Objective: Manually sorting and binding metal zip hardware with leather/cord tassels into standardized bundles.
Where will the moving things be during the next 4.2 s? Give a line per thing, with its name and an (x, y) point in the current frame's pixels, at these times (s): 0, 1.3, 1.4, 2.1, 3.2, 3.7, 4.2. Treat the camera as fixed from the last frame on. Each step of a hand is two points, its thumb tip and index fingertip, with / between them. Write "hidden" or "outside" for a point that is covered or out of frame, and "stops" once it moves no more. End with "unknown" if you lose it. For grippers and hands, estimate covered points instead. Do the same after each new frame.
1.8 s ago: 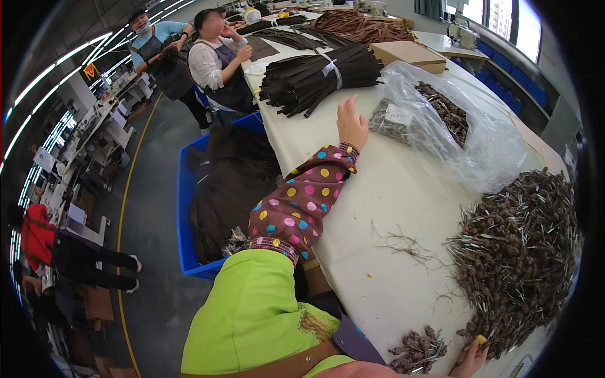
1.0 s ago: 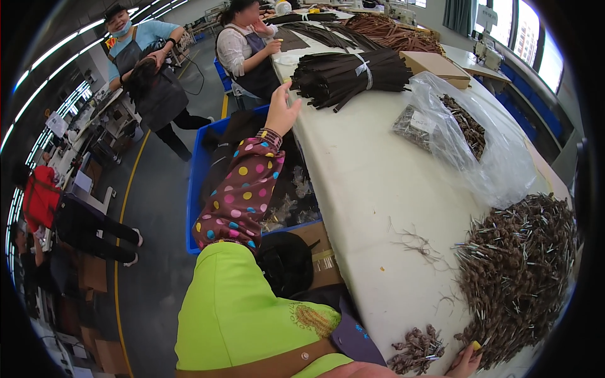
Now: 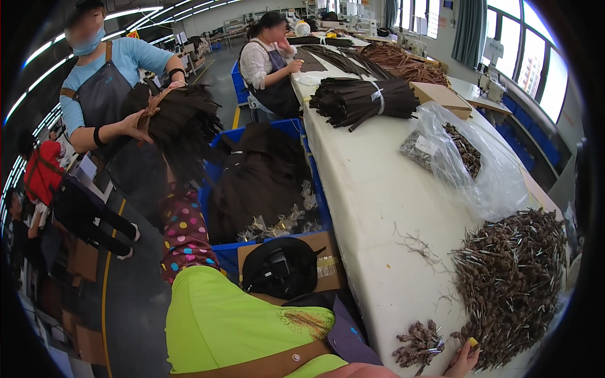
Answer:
dark zipper bundle with tan tie: (180, 121) (401, 150) (404, 152) (408, 160) stops
left hand: (159, 154)/(172, 142) (387, 157)/(395, 153) (394, 159)/(401, 158) (406, 174)/(399, 177) (470, 338)/(470, 339) (456, 326)/(457, 326) (454, 325)/(455, 324)
right hand: (469, 340)/(468, 341) (459, 348)/(459, 347) (458, 347)/(459, 346) (459, 344)/(461, 342) (470, 344)/(475, 341) (470, 337)/(471, 334) (468, 336)/(467, 334)

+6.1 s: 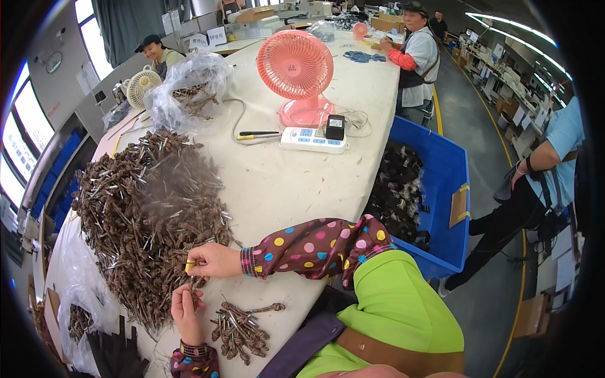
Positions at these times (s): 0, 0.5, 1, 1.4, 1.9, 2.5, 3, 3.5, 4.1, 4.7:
small thread snips: hidden (200, 231) (205, 255) (206, 256) (203, 272) (200, 273) (201, 267) (209, 255) (203, 264) (197, 270)
left hand: (185, 291)/(192, 288) (194, 288)/(196, 280) (201, 288)/(198, 280) (197, 285)/(194, 279) (189, 293)/(192, 294) (176, 290)/(183, 293) (164, 292)/(172, 299) (181, 292)/(183, 287) (192, 298)/(192, 288) (192, 296)/(189, 289)
right hand: (189, 274)/(195, 272) (195, 241)/(198, 243) (198, 271)/(201, 269) (196, 272)/(200, 269) (195, 285)/(199, 277) (194, 286)/(201, 279) (196, 284)/(200, 277) (198, 268)/(202, 267) (196, 277)/(199, 271) (194, 283)/(195, 273)

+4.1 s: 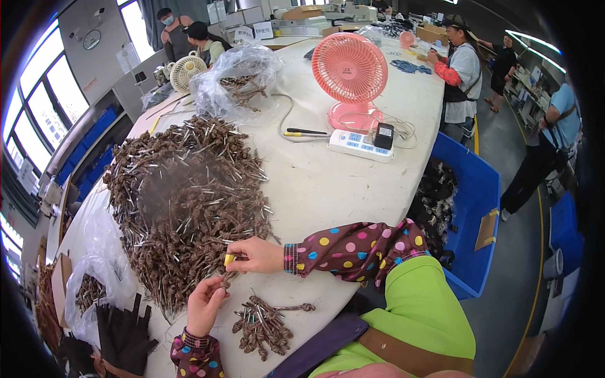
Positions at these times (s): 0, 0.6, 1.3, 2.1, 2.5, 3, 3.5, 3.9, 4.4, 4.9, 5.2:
small thread snips: (239, 257) (232, 262) (233, 262) (246, 266) (254, 254) (251, 270) (233, 276) (234, 279) (237, 282) (232, 279) (249, 249)
knotted brown cord with metal tips: (226, 280) (225, 279) (224, 280) (233, 281) (242, 271) (233, 287) (221, 284) (223, 287) (228, 288) (216, 297) (232, 267)
left hand: (221, 289)/(222, 279) (221, 286)/(219, 279) (221, 285)/(219, 280) (236, 288)/(233, 278) (245, 282)/(240, 274) (240, 290)/(236, 282) (224, 289)/(223, 287) (221, 290)/(221, 292) (218, 285)/(220, 289) (194, 286)/(200, 282) (217, 281)/(220, 277)
right hand: (230, 269)/(233, 263) (227, 275)/(229, 264) (225, 275)/(227, 265) (239, 277)/(237, 269) (251, 265)/(248, 259) (248, 280)/(243, 270) (232, 286)/(234, 275) (235, 293)/(236, 280) (240, 297)/(239, 284) (230, 296)/(232, 288) (239, 264)/(238, 257)

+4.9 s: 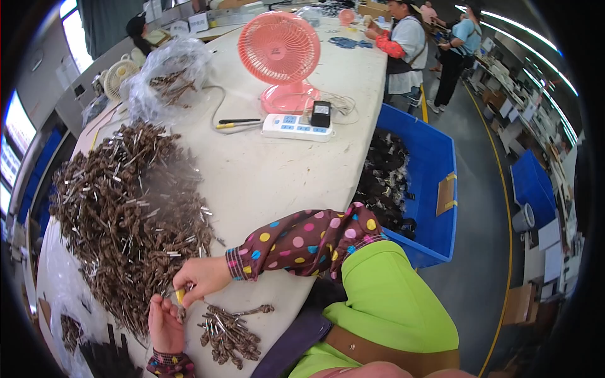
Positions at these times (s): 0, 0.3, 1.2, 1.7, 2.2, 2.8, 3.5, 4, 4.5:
small thread snips: (187, 287) (197, 253) (197, 270) (188, 251) (196, 284) (200, 289) (191, 275) (200, 258) (192, 268)
knotted brown cord with metal tips: (178, 308) (185, 275) (198, 301) (186, 291) (189, 292) (193, 300) (187, 285) (179, 275) (187, 288)
left hand: (154, 300)/(159, 295) (174, 291)/(178, 285) (192, 299)/(191, 298) (179, 293)/(184, 296) (183, 292)/(184, 294) (188, 293)/(187, 295) (197, 295)/(175, 277) (180, 293)/(164, 276) (181, 294)/(186, 275)
right hand: (189, 306)/(190, 297) (190, 270)/(189, 263) (195, 292)/(186, 278) (185, 270)/(177, 244) (194, 296)/(197, 283) (198, 299)/(200, 287) (189, 285)/(172, 266) (199, 258)/(184, 244) (188, 281)/(172, 269)

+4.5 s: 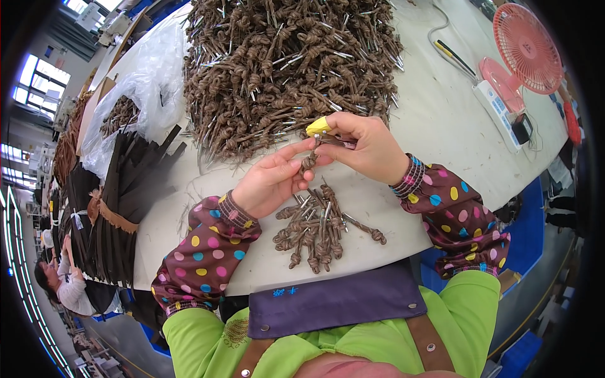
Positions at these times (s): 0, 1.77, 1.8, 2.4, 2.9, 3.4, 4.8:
small thread snips: (338, 142) (336, 143) (336, 142) (330, 155) (328, 158) (329, 162) (359, 133)
knotted brown cord with metal tips: (311, 156) (318, 166) (317, 165) (297, 148) (300, 151) (302, 156) hidden
left hand: (298, 157)/(314, 141) (308, 172)/(312, 168) (309, 172)/(312, 168) (295, 156)/(294, 151) (300, 159)/(298, 154) (301, 162)/(300, 157) (327, 255)/(348, 214)
right hand: (323, 150)/(313, 126) (320, 157)/(315, 143) (319, 156)/(314, 143) (321, 161)/(331, 149) (316, 166)/(329, 157) (316, 170)/(328, 162) (339, 136)/(341, 137)

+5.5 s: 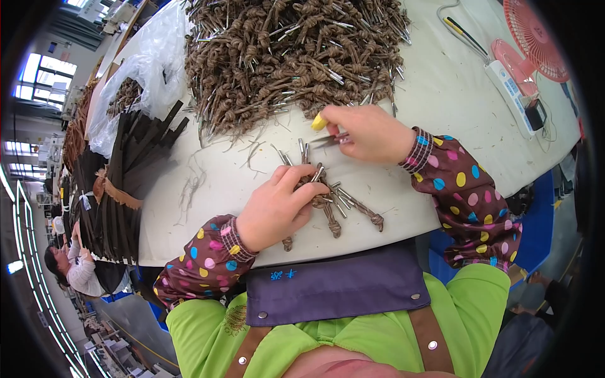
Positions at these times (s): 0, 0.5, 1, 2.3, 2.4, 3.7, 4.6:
small thread snips: (333, 140) (342, 117) (358, 114) (356, 125) (357, 125) (360, 130) (342, 122)
small bunch of knotted brown cords: (308, 189) (323, 180) (342, 176) hidden hidden hidden hidden
left hand: (306, 209)/(323, 189) (332, 214)/(343, 169) (341, 178)/(352, 164) (123, 128)/(119, 123) (121, 131)/(118, 126) (108, 76)/(97, 73) (310, 219)/(322, 187)
right hand: (347, 139)/(330, 125) (343, 123)/(330, 102) (354, 123)/(346, 107) (352, 134)/(352, 120) (351, 134)/(351, 119) (357, 138)/(353, 123) (339, 129)/(338, 117)

